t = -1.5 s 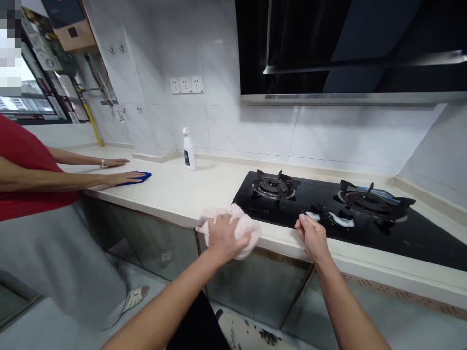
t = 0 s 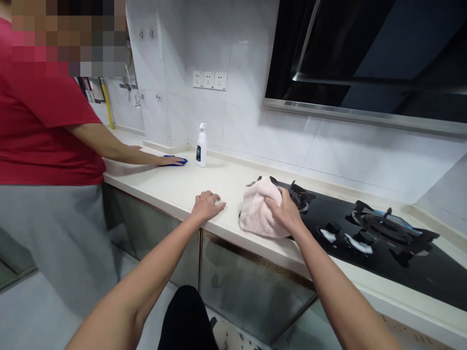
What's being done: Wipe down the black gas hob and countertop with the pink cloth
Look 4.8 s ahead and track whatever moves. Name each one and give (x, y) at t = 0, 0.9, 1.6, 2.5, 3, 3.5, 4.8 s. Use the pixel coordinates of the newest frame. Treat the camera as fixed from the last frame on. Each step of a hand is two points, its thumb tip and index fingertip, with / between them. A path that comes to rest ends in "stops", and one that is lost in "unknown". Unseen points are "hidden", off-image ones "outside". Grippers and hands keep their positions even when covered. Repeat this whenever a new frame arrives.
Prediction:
pink cloth: (261, 209) (287, 226) (228, 231) (312, 265) (370, 289) (237, 226) hidden
right hand: (267, 200)/(273, 192) (282, 222)/(279, 214) (222, 232)/(219, 209) unknown

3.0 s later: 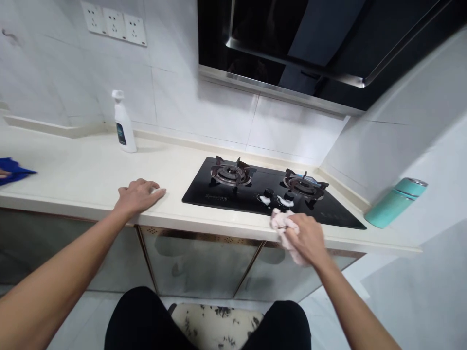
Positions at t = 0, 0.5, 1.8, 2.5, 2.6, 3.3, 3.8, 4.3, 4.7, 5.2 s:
pink cloth: (290, 235) (177, 216) hidden (336, 205) (337, 209) (332, 227) (378, 245) (296, 233) (278, 238) (373, 245)
right hand: (288, 228)/(284, 223) (168, 215)/(169, 206) unknown

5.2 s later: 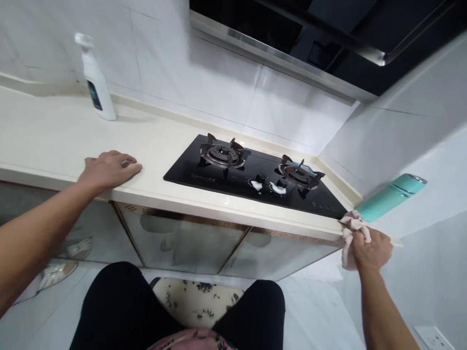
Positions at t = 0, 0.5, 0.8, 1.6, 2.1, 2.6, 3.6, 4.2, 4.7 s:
pink cloth: (358, 238) (253, 223) (181, 205) (186, 212) (186, 208) (219, 215) (109, 197) (235, 216) (85, 195)
left hand: (144, 166)/(135, 165) (141, 166)/(138, 168) (141, 168)/(137, 170) (190, 204)/(197, 180) (208, 222)/(214, 190) (229, 231)/(232, 202) (127, 209)/(124, 172) (242, 230)/(248, 208) (96, 202)/(92, 177)
right hand: (359, 234)/(358, 228) (244, 225)/(248, 219) (158, 213)/(165, 202) (205, 195)/(207, 177) (230, 199)/(226, 202) (243, 196)/(250, 210) (242, 193)/(248, 207) (251, 191)/(257, 206) (248, 193)/(253, 207)

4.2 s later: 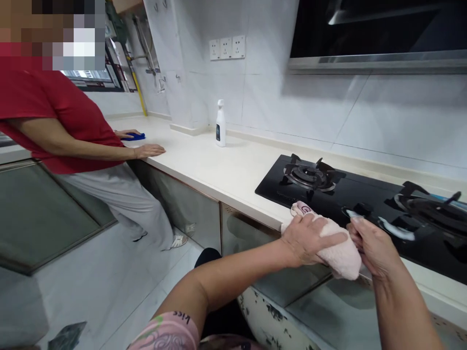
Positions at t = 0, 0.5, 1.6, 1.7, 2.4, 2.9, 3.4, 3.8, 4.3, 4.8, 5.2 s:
pink cloth: (324, 240) (211, 190) (178, 170) (181, 173) (205, 172) (204, 170) (242, 189) (260, 177) (302, 200) (281, 196) (263, 176)
left hand: (333, 259)/(344, 235) (215, 196)/(215, 180) (189, 164)/(180, 162) (194, 168)/(185, 166) (216, 173)/(209, 166) (226, 171)/(215, 164) (255, 191)/(250, 184) (277, 171)/(269, 168) (333, 208)/(320, 200) (286, 186)/(280, 185) (279, 166)/(272, 162)
right hand: (351, 216)/(358, 237) (346, 218)/(351, 237) (339, 217)/(345, 237) (338, 217)/(344, 238) (340, 218)/(345, 238) (341, 215)/(346, 234) stops

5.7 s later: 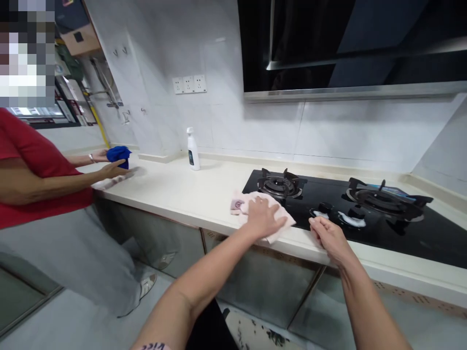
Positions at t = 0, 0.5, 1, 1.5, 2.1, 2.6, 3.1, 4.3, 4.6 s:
pink cloth: (261, 215) (255, 222) (186, 207) (250, 233) (271, 237) (237, 228) (387, 270) (248, 225) (330, 249)
left hand: (287, 218)/(277, 208) (270, 219)/(267, 209) (200, 197)/(195, 195) (273, 230)/(264, 223) (235, 201)/(234, 196) (224, 197)/(221, 200) stops
right hand: (309, 218)/(315, 233) (311, 222)/(311, 228) (311, 223)/(309, 228) (308, 224)/(308, 230) (275, 239)/(274, 222) (235, 237)/(237, 217) (399, 282)/(393, 261) (239, 238)/(238, 221) (325, 266)/(322, 249)

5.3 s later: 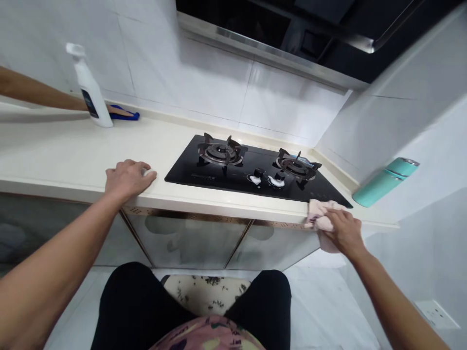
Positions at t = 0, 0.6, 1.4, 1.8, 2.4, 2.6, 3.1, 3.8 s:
pink cloth: (327, 222) (206, 204) (215, 192) (186, 180) (185, 151) (186, 149) (177, 161) (165, 183)
left hand: (156, 173)/(148, 171) (156, 173)/(147, 172) (153, 179)/(152, 178) (150, 177)/(153, 175) (157, 183)/(158, 179) (156, 182)/(159, 179) (150, 177)/(147, 166) (181, 184)/(177, 171)
right hand: (322, 225)/(321, 215) (189, 220)/(192, 203) (206, 190)/(212, 174) (171, 171)/(175, 165) (180, 140)/(188, 142) (181, 139)/(190, 141) (167, 158)/(175, 154) (219, 193)/(219, 187)

